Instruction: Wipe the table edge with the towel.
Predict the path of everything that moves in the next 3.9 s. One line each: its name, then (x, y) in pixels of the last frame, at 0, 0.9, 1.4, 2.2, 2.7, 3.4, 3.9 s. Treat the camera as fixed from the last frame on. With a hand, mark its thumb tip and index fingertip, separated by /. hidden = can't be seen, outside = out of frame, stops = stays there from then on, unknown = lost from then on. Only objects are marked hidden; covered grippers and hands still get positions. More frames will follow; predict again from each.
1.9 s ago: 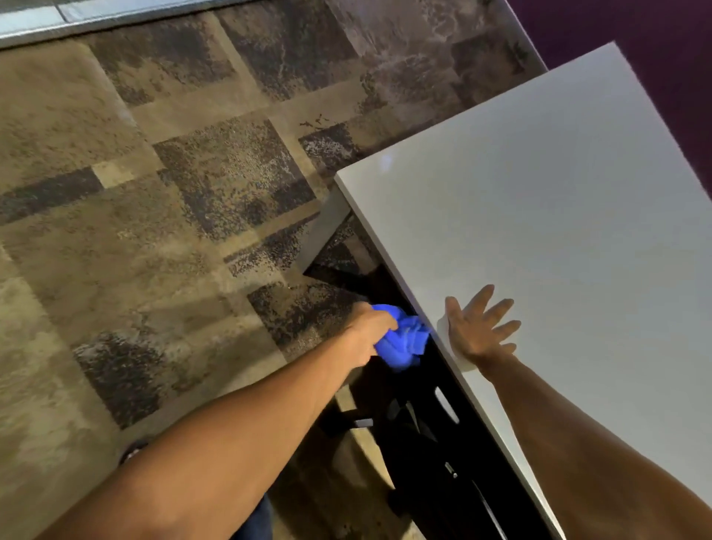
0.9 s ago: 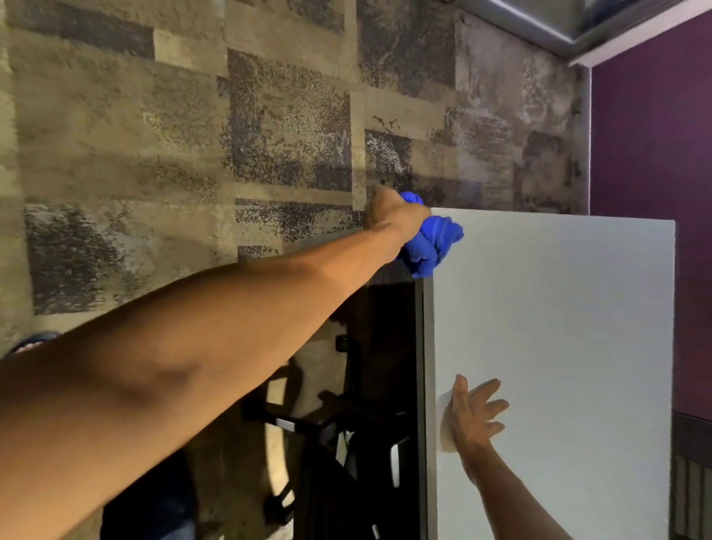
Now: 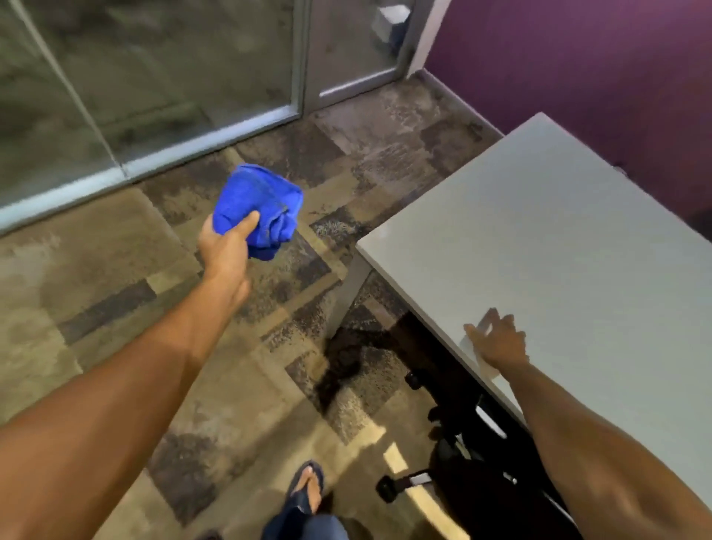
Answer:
blue towel: (260, 208) (79, 117) (104, 57) (288, 41) outside (392, 79) (399, 136)
left hand: (258, 218)/(245, 207) (57, 94)/(76, 103) (68, 48)/(106, 50) (263, 25)/(292, 40) outside (378, 69)/(399, 83) (404, 113)/(408, 132)
right hand: (468, 326)/(489, 320) (347, 354)/(390, 330) (330, 297)/(374, 279) (390, 218)/(421, 216) (371, 190)/(405, 200) (381, 233)/(415, 235) (390, 248)/(420, 254)

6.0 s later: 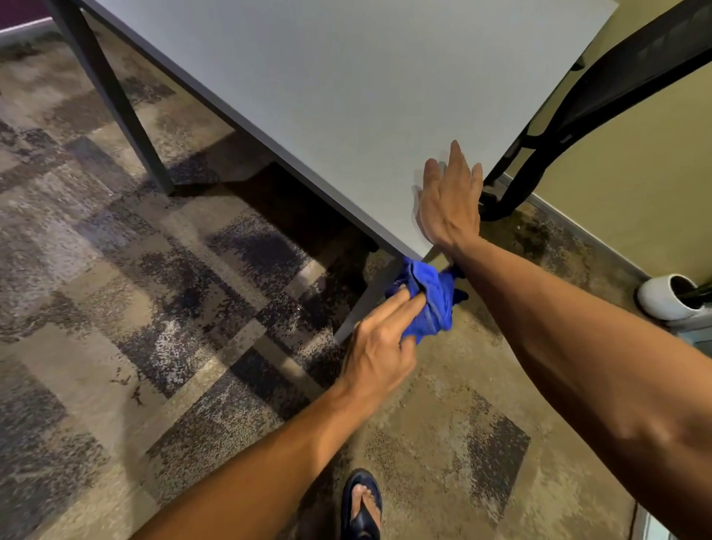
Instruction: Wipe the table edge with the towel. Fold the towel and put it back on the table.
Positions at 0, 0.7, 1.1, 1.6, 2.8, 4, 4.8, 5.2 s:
blue towel: (426, 298) (284, 167) (331, 200) (407, 263) (256, 151) (434, 273) (455, 204) outside
left hand: (395, 329)/(412, 291) (297, 194)/(273, 163) (346, 230)/(333, 203) (409, 293)/(403, 259) (266, 176)/(232, 147) (418, 293)/(444, 254) (431, 197)/(478, 117) unknown
right hand: (435, 163)/(452, 149) (433, 164)/(434, 169) (429, 173)/(429, 179) (433, 185)/(430, 185) unknown

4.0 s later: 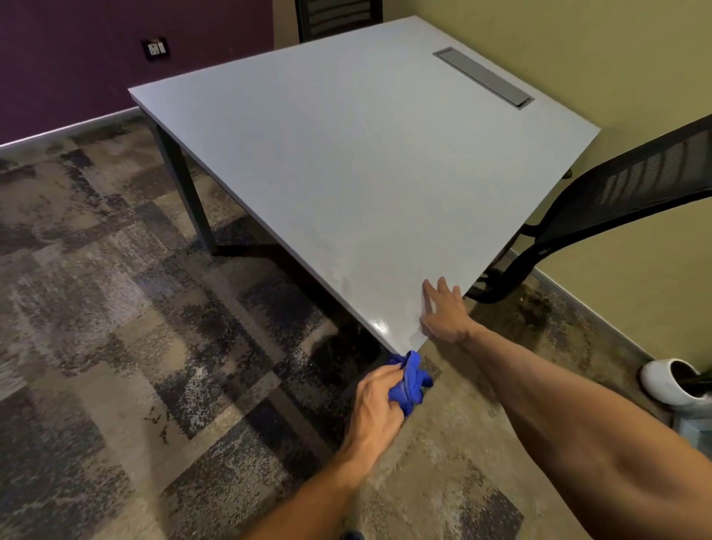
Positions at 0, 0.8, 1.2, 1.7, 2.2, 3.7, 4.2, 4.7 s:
blue towel: (411, 382) (407, 371) (456, 330) (677, 343) outside (595, 165) (542, 127) (528, 126)
left hand: (398, 397)/(419, 368) (383, 389)/(410, 347) (447, 311)/(402, 241) outside outside (567, 90)/(560, 143) (551, 54)/(515, 94) (500, 64)/(473, 80)
right hand: (423, 315)/(426, 284) (438, 327)/(419, 317) (496, 303)/(456, 302) (666, 355)/(629, 336) outside (617, 157)/(581, 140) (602, 104)/(596, 92) (578, 88)/(538, 107)

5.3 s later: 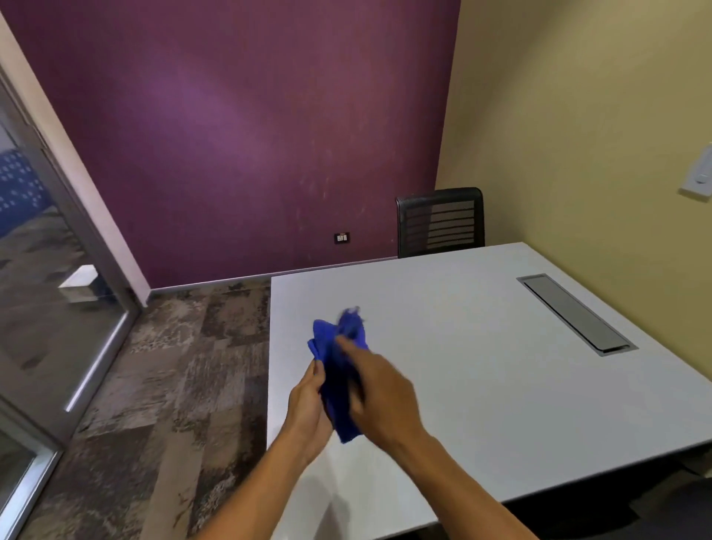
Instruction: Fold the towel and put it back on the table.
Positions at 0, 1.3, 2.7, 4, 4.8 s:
blue towel: (338, 373) (374, 417) (347, 313) (325, 297) (321, 302)
left hand: (323, 364)/(342, 360) (319, 372)/(331, 376) (315, 306)/(308, 302) (308, 304)/(303, 293) (321, 319)/(311, 301)
right hand: (350, 383)/(332, 349) (426, 411)/(420, 397) (380, 309)/(376, 300) (349, 294)/(351, 291) (330, 316)/(334, 300)

